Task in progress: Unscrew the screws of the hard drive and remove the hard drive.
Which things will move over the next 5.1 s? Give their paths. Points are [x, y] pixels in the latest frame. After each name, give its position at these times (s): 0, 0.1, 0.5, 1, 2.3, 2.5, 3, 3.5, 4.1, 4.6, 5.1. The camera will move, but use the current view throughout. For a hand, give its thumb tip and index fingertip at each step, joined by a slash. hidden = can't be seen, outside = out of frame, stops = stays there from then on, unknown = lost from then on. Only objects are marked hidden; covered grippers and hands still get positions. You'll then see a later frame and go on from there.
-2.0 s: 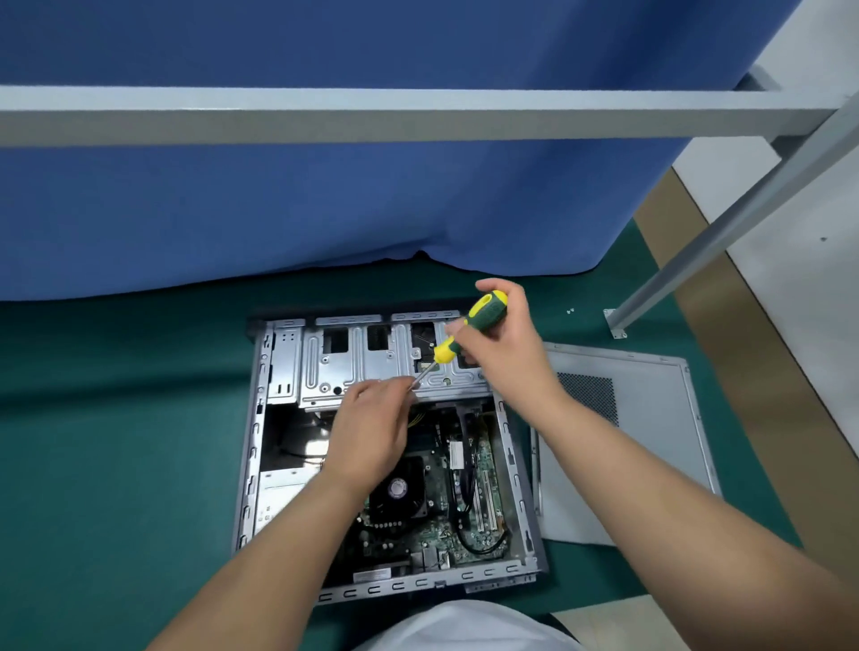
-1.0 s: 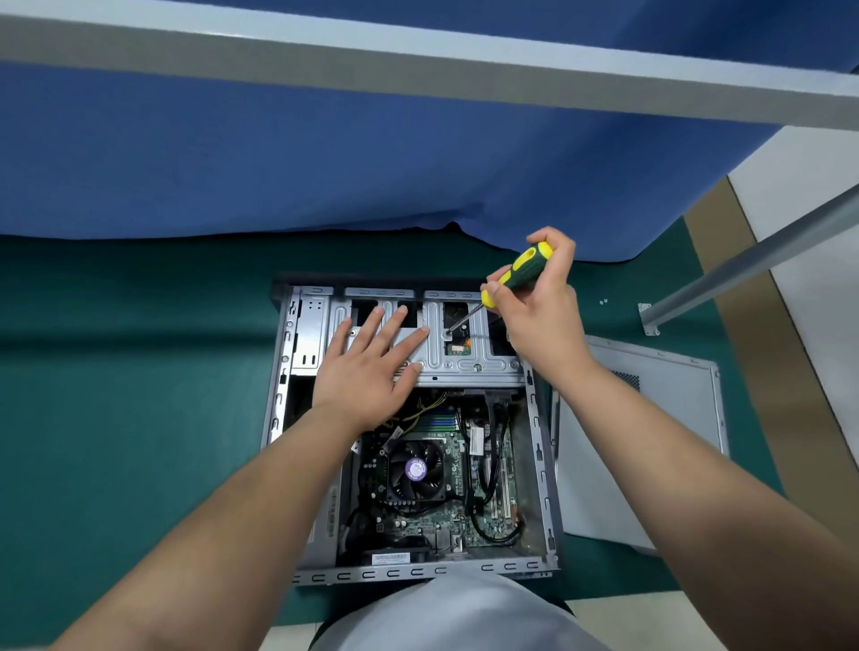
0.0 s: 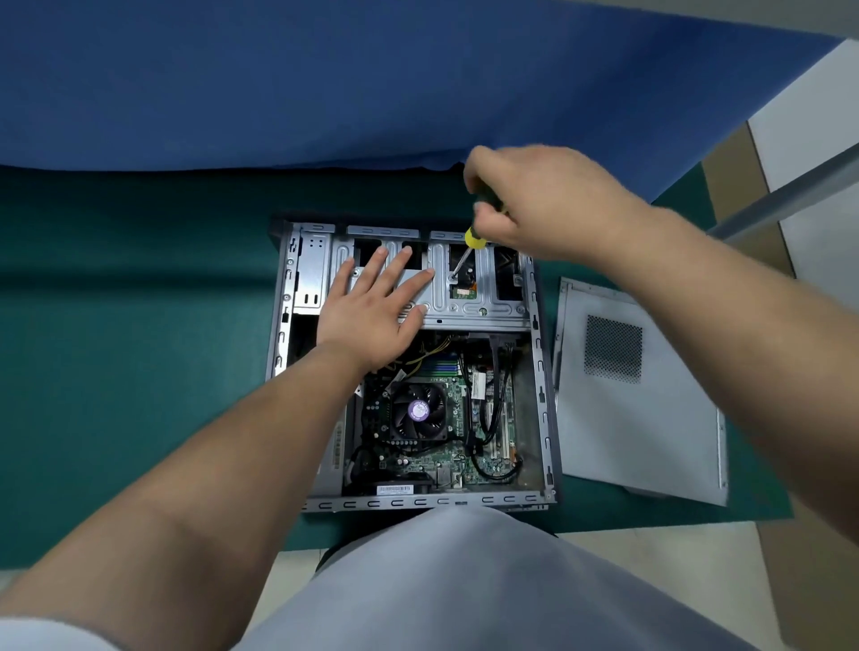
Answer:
green and yellow screwdriver: [476, 236] [475, 234] [476, 231] [474, 244] [480, 232] [480, 239] [489, 232] [487, 235] [513, 236] [548, 242] [561, 258]
left hand: [420, 300]/[425, 263] [420, 300]/[425, 263] [422, 301]/[426, 263] [462, 342]/[419, 266] [457, 339]/[417, 268] [456, 339]/[417, 269] [456, 338]/[417, 268] [455, 338]/[416, 269] [456, 338]/[417, 268] [441, 279]/[433, 267] [451, 275]/[453, 271]
right hand: [480, 200]/[485, 184] [476, 210]/[479, 182] [477, 193]/[500, 171] [474, 203]/[491, 182] [473, 192]/[494, 178] [481, 221]/[480, 189] [485, 183]/[520, 165] [501, 222]/[493, 200] [537, 225]/[538, 212] [584, 231]/[584, 222] [599, 254]/[601, 245]

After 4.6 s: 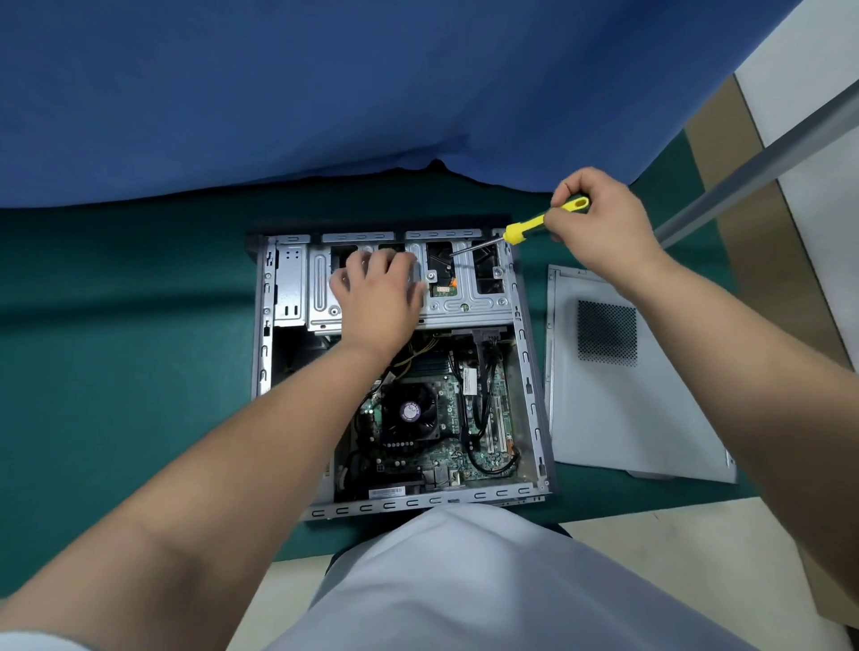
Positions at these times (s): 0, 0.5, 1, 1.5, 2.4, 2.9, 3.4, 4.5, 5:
green and yellow screwdriver: [518, 232] [534, 247] [533, 256] [608, 228] [619, 291] [650, 236] [620, 233] [610, 248] [545, 255]
small silver screw: [432, 274] [434, 275] [436, 273] [474, 270] [595, 289] hidden hidden hidden [649, 233]
left hand: [419, 278]/[411, 267] [430, 273]/[432, 269] [420, 273]/[425, 267] [465, 269]/[470, 272] [578, 287]/[579, 301] [520, 238]/[514, 217] [511, 235]/[507, 221] [575, 308]/[571, 304] [500, 309]/[501, 308]
right hand: [553, 217]/[552, 209] [572, 239]/[573, 230] [570, 246]/[575, 232] [611, 150]/[627, 173] [591, 289]/[593, 290] [639, 243]/[639, 248] [613, 239]/[614, 241] [613, 198]/[625, 180] [542, 240]/[600, 162]

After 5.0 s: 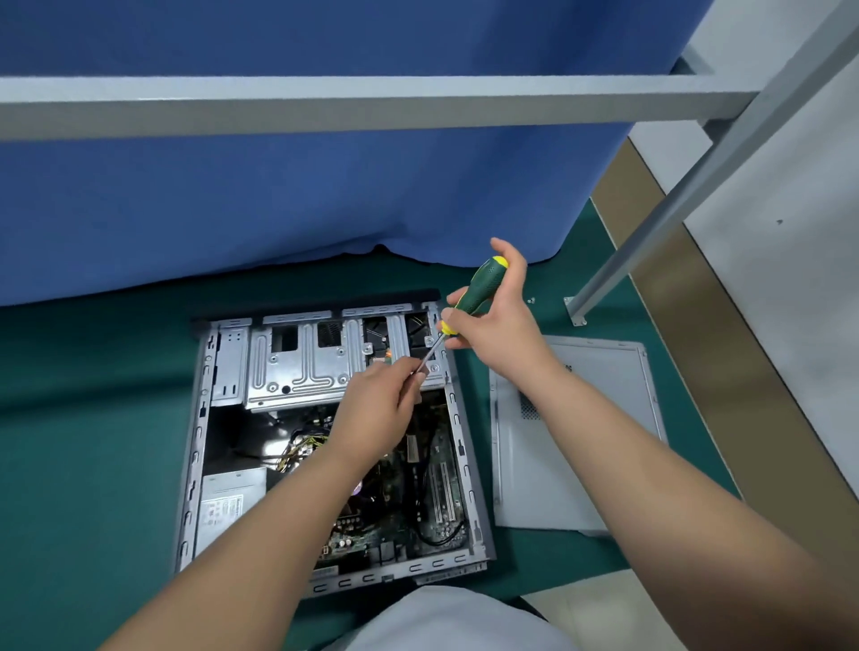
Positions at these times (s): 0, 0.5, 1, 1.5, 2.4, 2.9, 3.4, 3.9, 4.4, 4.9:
green and yellow screwdriver: [451, 323] [466, 298] [455, 291] [444, 292] [439, 297] [434, 300] [433, 299] [440, 302] stops
left hand: [422, 374]/[425, 373] [398, 418]/[417, 347] [376, 396]/[413, 345] [377, 396]/[414, 345] [387, 400]/[414, 345] stops
right hand: [447, 310]/[484, 245] [465, 289]/[486, 243] [456, 285]/[477, 240] [443, 291]/[453, 249] [425, 261]/[446, 245] [427, 268]/[444, 254] [434, 286]/[432, 261] [442, 283]/[428, 262] [439, 285]/[431, 262] [446, 283]/[432, 257]

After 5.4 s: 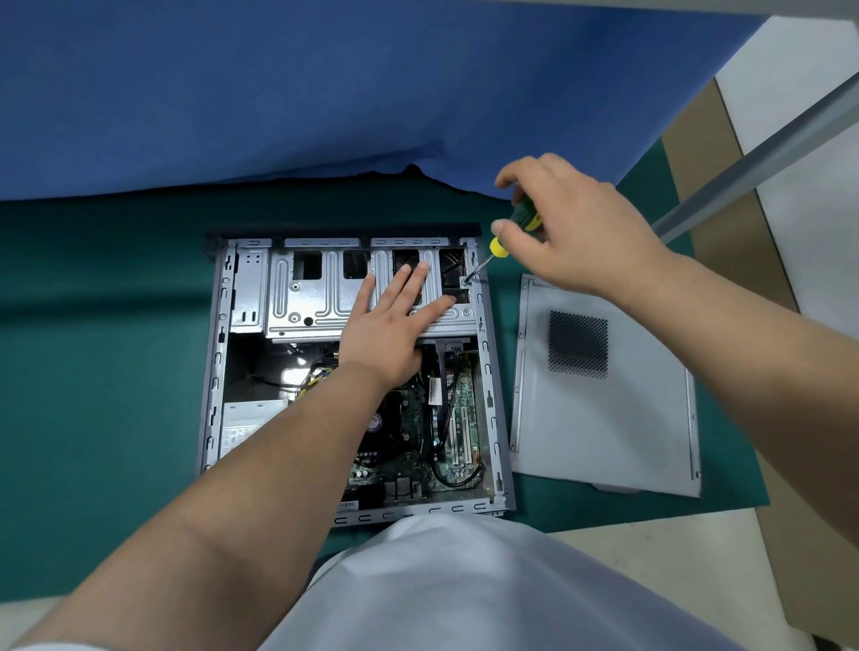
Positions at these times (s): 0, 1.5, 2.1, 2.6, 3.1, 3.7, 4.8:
green and yellow screwdriver: [501, 246] [547, 272] [602, 292] [653, 321] [638, 284] [643, 270] [621, 272]
small silver screw: [464, 279] [428, 301] [473, 293] [535, 282] [554, 287] hidden [590, 239]
left hand: [411, 345]/[448, 290] [439, 293]/[449, 291] [475, 300]/[474, 290] [539, 284]/[541, 285] [563, 282]/[561, 278] [505, 239]/[506, 230] [498, 250]/[499, 243]
right hand: [508, 225]/[503, 189] [584, 238]/[588, 213] [611, 253]/[609, 259] [590, 278]/[600, 274] [568, 285]/[575, 282] [606, 252]/[607, 254] [600, 229]/[603, 239]

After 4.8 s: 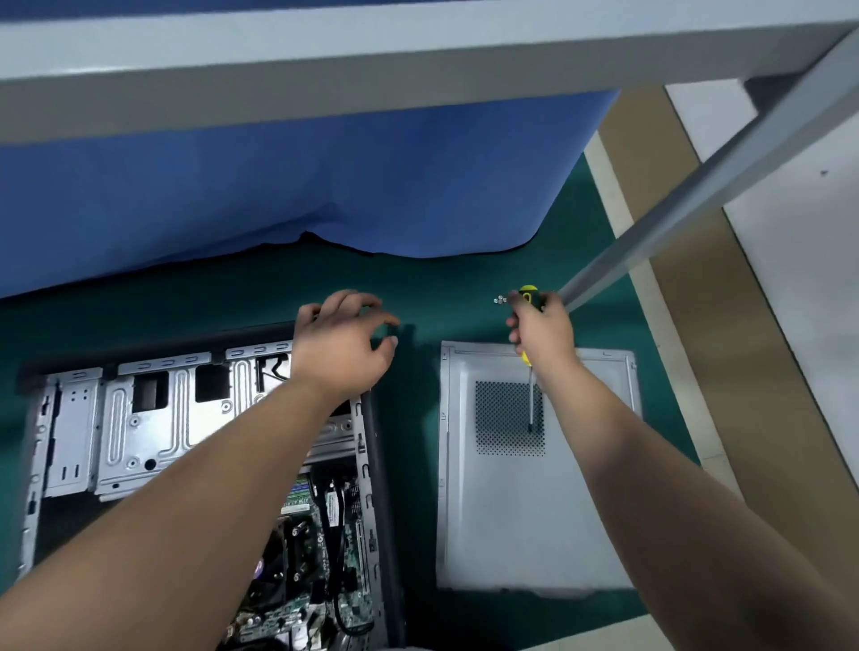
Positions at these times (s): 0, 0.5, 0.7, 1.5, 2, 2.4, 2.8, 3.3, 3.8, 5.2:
green and yellow screwdriver: [528, 352] [461, 523] [434, 603] [416, 505] [385, 429] [372, 474] stops
hard drive with green circuit board: [278, 377] [278, 377] [278, 377] [278, 377] [278, 377] [278, 377] [278, 377] [278, 377] [317, 469] [175, 499]
black SATA data cable: [341, 550] [341, 550] [341, 550] [341, 550] [341, 550] [341, 550] [341, 550] hidden hidden [265, 624]
left hand: [388, 337]/[392, 324] [445, 403]/[462, 420] [441, 427]/[448, 431] [254, 448]/[260, 399] [253, 447]/[257, 400] [253, 447]/[257, 401] [245, 473]/[249, 423] [239, 528]/[248, 498] [296, 480]/[291, 479] [127, 580]/[125, 545]
right hand: [509, 294]/[517, 301] [486, 456]/[495, 424] [457, 508]/[473, 495] [423, 463]/[436, 466] [420, 425]/[414, 419] [410, 439]/[417, 413] [343, 488]/[346, 458] [312, 506]/[333, 509] [323, 572]/[342, 572] [244, 572]/[244, 574]

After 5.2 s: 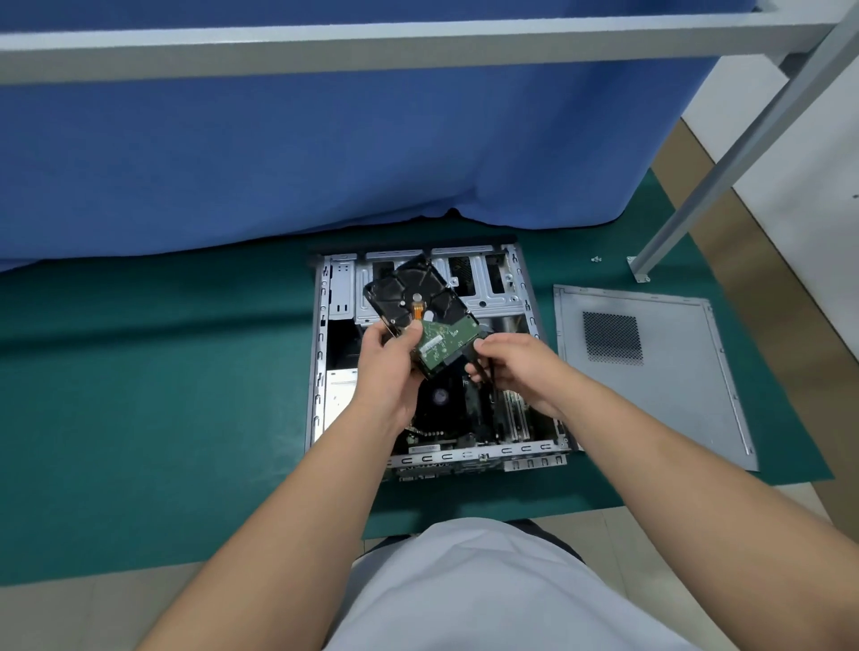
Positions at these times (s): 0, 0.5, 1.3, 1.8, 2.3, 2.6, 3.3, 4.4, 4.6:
hard drive with green circuit board: [423, 314] [435, 281] [428, 274] [413, 285] [417, 278] [421, 275] [429, 279] [408, 285] [415, 283]
black SATA data cable: [486, 383] [493, 349] [487, 328] [509, 326] [509, 357] stops
left hand: [421, 328]/[410, 320] [440, 300]/[420, 283] [436, 291]/[413, 280] [421, 298]/[398, 289] [424, 292]/[398, 282] [428, 291]/[402, 278] [434, 291]/[414, 280] [414, 287]/[396, 281] [419, 283]/[406, 285]
right hand: [475, 348]/[469, 356] [475, 318]/[470, 325] [470, 304]/[463, 311] [480, 314]/[477, 324] [463, 306]/[456, 324] [452, 302]/[449, 321] [455, 307]/[453, 327] [454, 331]/[454, 318] [445, 328]/[445, 279]

